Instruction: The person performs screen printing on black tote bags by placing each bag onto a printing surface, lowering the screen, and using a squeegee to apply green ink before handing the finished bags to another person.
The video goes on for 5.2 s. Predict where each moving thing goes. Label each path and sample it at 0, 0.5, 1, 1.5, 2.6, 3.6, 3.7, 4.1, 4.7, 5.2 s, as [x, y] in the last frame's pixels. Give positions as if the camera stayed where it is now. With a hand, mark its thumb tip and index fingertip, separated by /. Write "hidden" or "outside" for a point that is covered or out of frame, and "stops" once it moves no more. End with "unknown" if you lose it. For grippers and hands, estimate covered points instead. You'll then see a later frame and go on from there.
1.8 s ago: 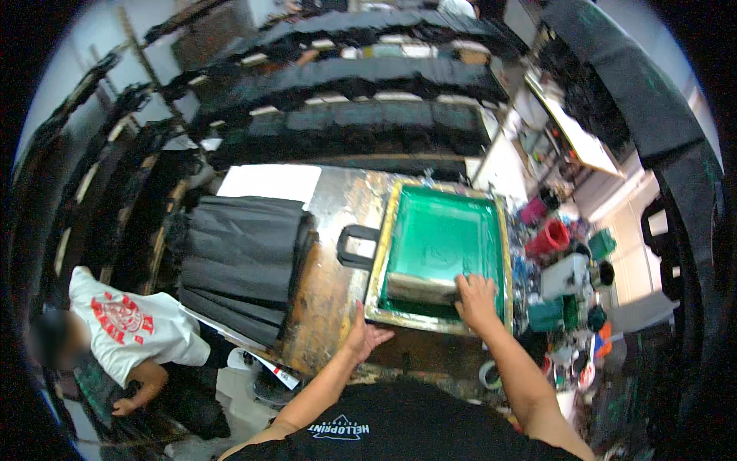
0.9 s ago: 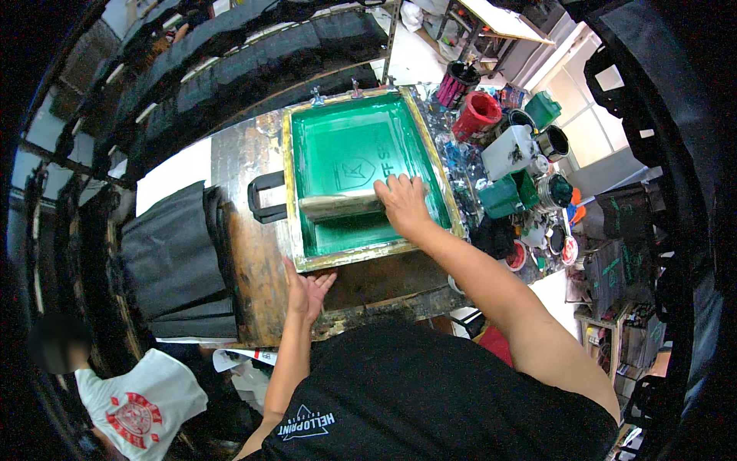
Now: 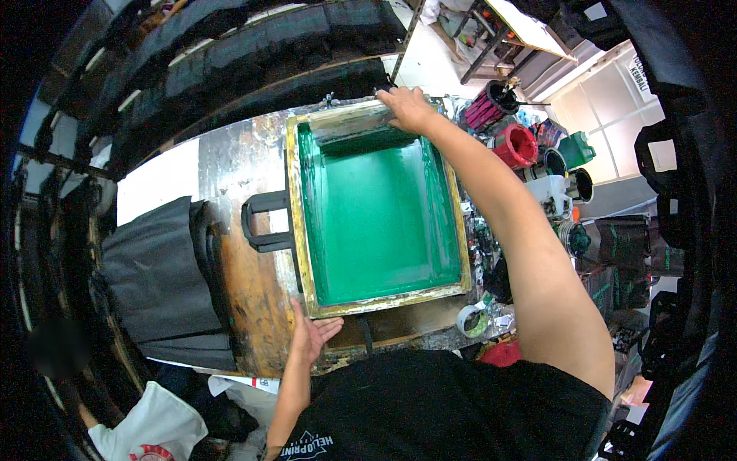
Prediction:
wooden squeegee: [363, 123] [364, 133] [370, 127] [375, 184] [376, 273] [388, 196] [392, 195] [386, 91] [370, 88] [371, 83]
green printing screen in wooden frame: [375, 210] [376, 212] [376, 212] [376, 212] [374, 200] [400, 197] [405, 212] [401, 142] [384, 141] [385, 137]
black tote bag: [269, 221] [269, 221] [269, 221] [269, 221] [269, 221] [269, 221] [269, 221] [375, 209] [353, 249] [211, 336]
left hand: [294, 300]/[326, 314] [324, 183]/[309, 177] [357, 135]/[330, 126] [361, 196]/[335, 186] [338, 305]/[298, 279] [301, 274]/[274, 252] [287, 259]/[260, 238] [322, 272]/[281, 263] [263, 246]/[262, 240] [145, 366]/[144, 357]
right hand: [394, 124]/[380, 99] [394, 125]/[383, 112] [404, 134]/[401, 122] [414, 184]/[409, 175] [412, 276]/[406, 258] [422, 259]/[438, 226] [421, 208]/[454, 173] [414, 95]/[458, 70] [418, 89]/[458, 64] [427, 91]/[470, 68]

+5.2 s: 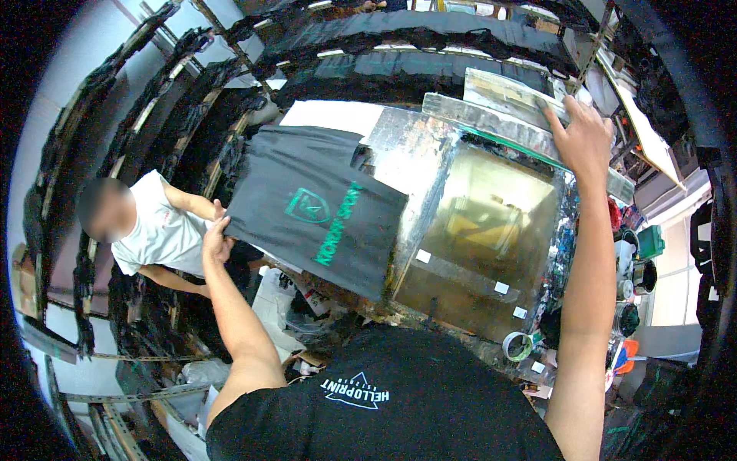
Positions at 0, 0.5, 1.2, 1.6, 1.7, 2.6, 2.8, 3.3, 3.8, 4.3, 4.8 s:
wooden squeegee: [521, 97] [520, 97] [513, 100] [519, 101] [516, 100] [515, 105] [517, 109] [519, 112] [476, 236] [471, 245] [479, 213]
green printing screen in wooden frame: [518, 136] [522, 134] [507, 131] [519, 137] [514, 136] [520, 139] [518, 143] [518, 147] [493, 210] [490, 212] [487, 213]
black tote bag: [317, 219] [172, 323] [172, 323] [172, 323] [172, 323] hidden hidden hidden hidden hidden hidden
black tote bag: [305, 138] [305, 138] [285, 179] [395, 189] [415, 196] [486, 220] [485, 220] [411, 178] stops
left hand: [227, 216]/[230, 211] [345, 175]/[342, 175] [325, 170]/[320, 173] [467, 210]/[463, 205] [490, 216]/[482, 209] [459, 309]/[472, 269] [456, 308]/[470, 269] [489, 284]/[480, 244] [387, 225]/[413, 240] unknown
right hand: [544, 106]/[569, 108] [548, 107]/[569, 100] [547, 109]/[568, 104] [539, 108]/[565, 110] [536, 105]/[563, 110] [537, 96]/[565, 112] [537, 103]/[566, 120] [536, 107]/[567, 126] [501, 259]/[508, 234] [495, 270]/[501, 244] [504, 232]/[507, 209]

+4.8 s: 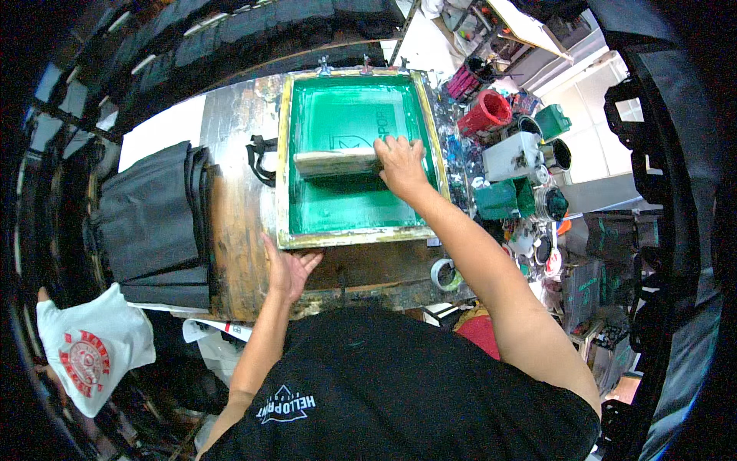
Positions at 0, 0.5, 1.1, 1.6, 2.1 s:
wooden squeegee: [349, 163] [347, 93] [349, 96] [355, 97] [357, 136]
left hand: [261, 235]/[294, 230] [262, 242]/[302, 239] [297, 177]/[287, 177] [338, 102]/[317, 94] [328, 147]/[316, 134]
right hand: [386, 169]/[379, 145] [375, 101]/[370, 77] [379, 104]/[373, 84] [389, 105]/[385, 93] [394, 143]/[391, 131]

